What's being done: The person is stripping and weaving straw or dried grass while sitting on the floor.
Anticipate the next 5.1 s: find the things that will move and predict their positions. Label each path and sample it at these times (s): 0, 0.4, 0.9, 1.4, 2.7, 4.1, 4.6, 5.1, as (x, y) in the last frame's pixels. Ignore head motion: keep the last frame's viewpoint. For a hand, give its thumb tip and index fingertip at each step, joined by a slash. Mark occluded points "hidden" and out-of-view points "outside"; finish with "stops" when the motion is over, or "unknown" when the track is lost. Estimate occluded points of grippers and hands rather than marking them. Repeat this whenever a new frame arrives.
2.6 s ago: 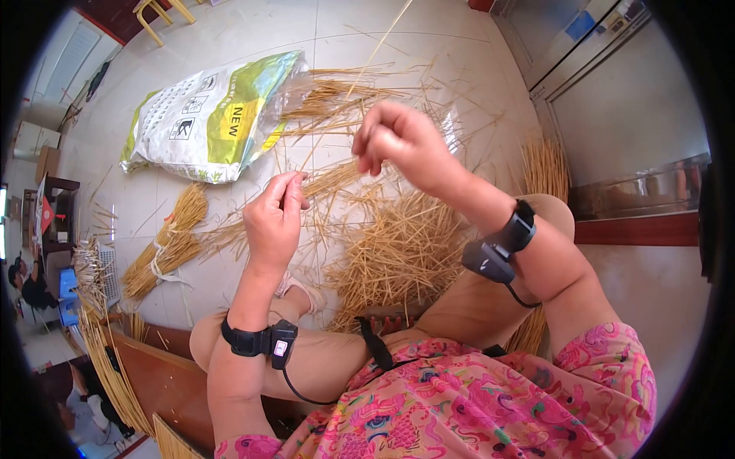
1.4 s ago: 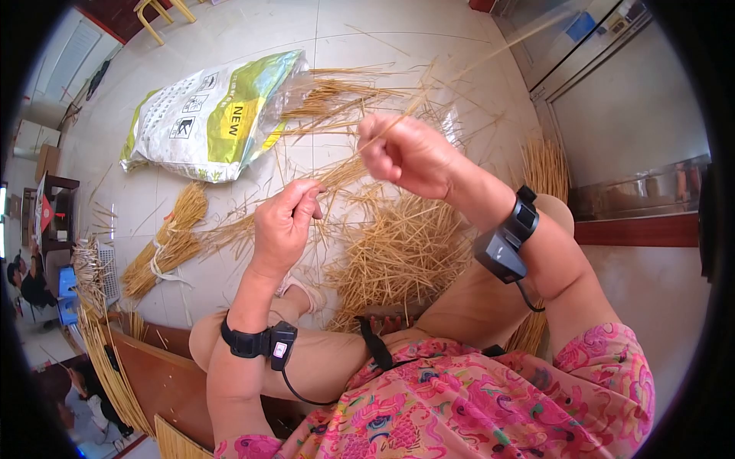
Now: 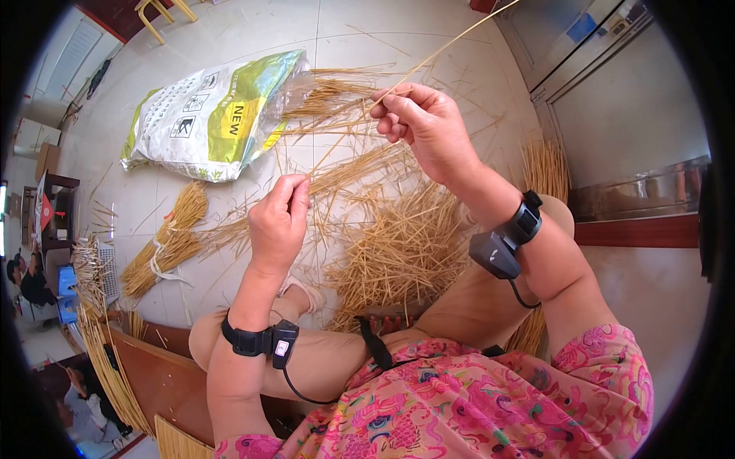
long straw stalk: (390, 92) (396, 102) (381, 103) (384, 96) (381, 98) (394, 110) (386, 111) (390, 115)
left hand: (303, 185)/(303, 183) (312, 188)/(311, 187) (308, 185)/(308, 186) (308, 188)/(313, 187) (315, 187)/(318, 183) (317, 190)/(314, 185) (314, 189)/(314, 186) (321, 193)/(318, 190)
right hand: (389, 96)/(378, 101) (386, 105)/(385, 116) (364, 128)/(360, 130) (382, 104)/(372, 104) (368, 124)/(361, 124) (362, 143)/(353, 144) stops

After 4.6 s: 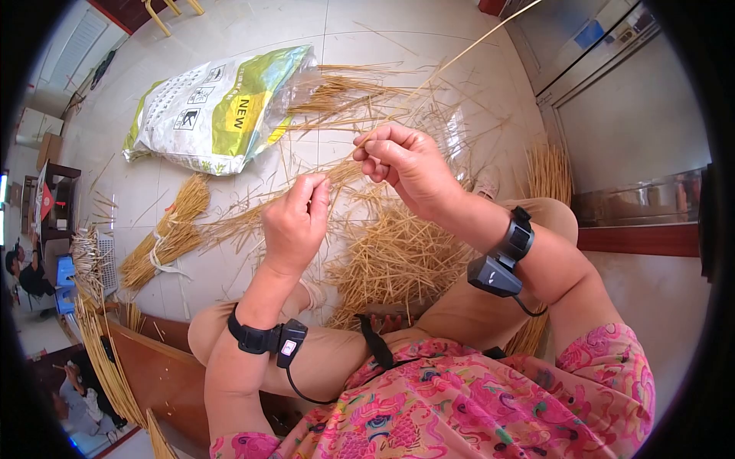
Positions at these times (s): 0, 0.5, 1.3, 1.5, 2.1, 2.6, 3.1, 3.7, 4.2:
long straw stalk: (397, 108) (402, 113) (397, 108) (394, 108) (394, 109) (394, 110) (394, 112) (409, 129) (383, 107)
right hand: (369, 142)/(362, 145) (373, 141)/(368, 144) (366, 140)/(358, 143) (370, 143)/(360, 145) (372, 142)/(357, 139) (371, 139)/(360, 139) (371, 137)/(363, 143) (357, 162)/(351, 169) (361, 146)/(358, 145)

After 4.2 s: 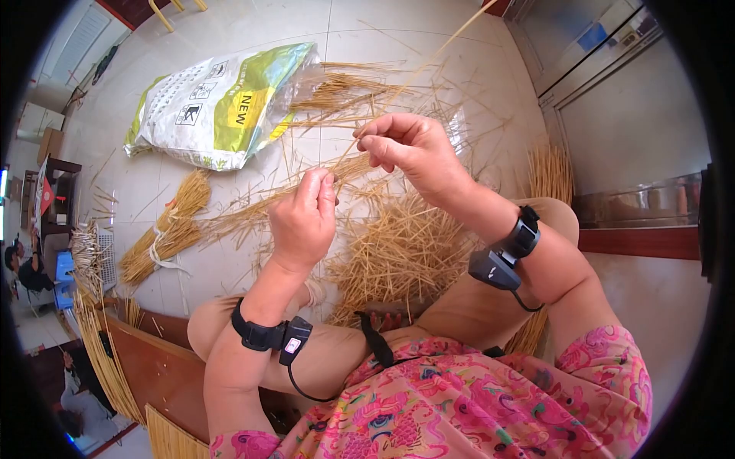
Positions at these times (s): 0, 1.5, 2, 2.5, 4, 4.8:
long straw stalk: (388, 103) (382, 104) (392, 107) (418, 111) (485, 68) (352, 156)
left hand: (330, 178)/(331, 181) (328, 180)/(331, 184) (335, 183)/(336, 188) (329, 183)/(331, 181) (313, 160)/(317, 146) (340, 167)/(343, 156)
right hand: (366, 141)/(363, 141) (361, 151)/(359, 148) (373, 132)/(372, 137) (372, 221)/(379, 207) (553, 56)/(530, 53) (370, 152)/(358, 152)

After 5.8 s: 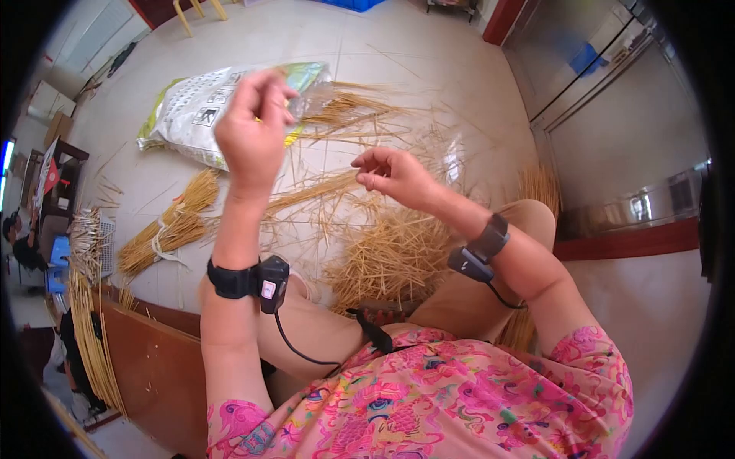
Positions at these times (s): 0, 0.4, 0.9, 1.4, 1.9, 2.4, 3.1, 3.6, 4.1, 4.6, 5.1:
long straw stalk: (270, 98) hidden (439, 86) (597, 278) (507, 352) hidden hidden hidden hidden hidden hidden
right hand: (358, 179)/(357, 167) (282, 230)/(270, 175) (421, 90)/(404, 93) (596, 289)/(593, 286) (513, 359)/(515, 359) (493, 204)/(481, 193) (388, 212)/(389, 202) (389, 218)/(389, 207) (387, 211)/(387, 197) (388, 208)/(389, 197) (396, 209)/(397, 199)

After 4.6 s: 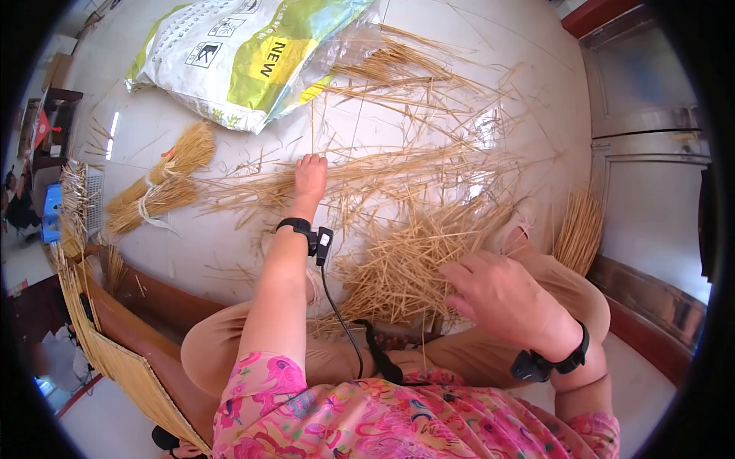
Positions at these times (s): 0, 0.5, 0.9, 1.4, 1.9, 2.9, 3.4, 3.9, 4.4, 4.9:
long straw stalk: hidden (339, 154) (306, 164) (491, 88) (554, 149) (652, 146) (515, 102) (581, 171) (582, 182) (567, 149)
left hand: (322, 166)/(323, 165) (327, 161)/(332, 152) (333, 171)/(341, 156) (312, 193)/(325, 169) (379, 148)/(392, 133) (274, 124)/(223, 85) (383, 258)/(386, 255) (463, 292)/(467, 277) (467, 292)/(463, 289) (454, 283)/(448, 286)
right hand: (459, 298)/(465, 283) (464, 290)/(468, 272) (474, 266)/(482, 251) (447, 251)/(446, 227) (547, 155)/(530, 155) (697, 187)/(687, 172) (678, 169)/(664, 150) (481, 286)/(462, 271) (489, 286)/(467, 279) (476, 274)/(463, 283)

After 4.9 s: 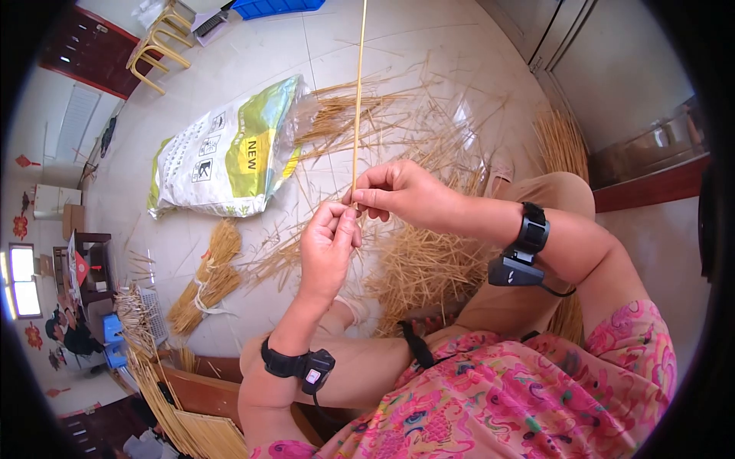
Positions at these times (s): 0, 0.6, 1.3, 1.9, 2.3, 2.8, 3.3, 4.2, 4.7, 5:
long straw stalk: (358, 98) (359, 110) (357, 111) (347, 110) (355, 109) (377, 106) (366, 108) (399, 88) (357, 55) (334, 116)
short straw sheath strip: hidden hidden hidden hidden hidden hidden hidden (422, 47) (522, 10) (566, 57)
left hand: (352, 210)/(356, 216) (357, 214)/(361, 220) (352, 211)/(363, 214) (350, 211)/(365, 211) (350, 210)/(366, 214) (355, 212)/(361, 217) (348, 208)/(361, 215) (359, 221)/(368, 234) (230, 217)/(236, 219) (178, 241)/(180, 240)
right hand: (352, 195)/(357, 207) (363, 206)/(363, 211) (363, 206)/(359, 210) (362, 205)/(358, 207) (360, 206)/(364, 208) (362, 201)/(366, 202) (357, 199)/(359, 195) (429, 54)/(427, 57) (542, 35)/(540, 38) (581, 66)/(579, 62)

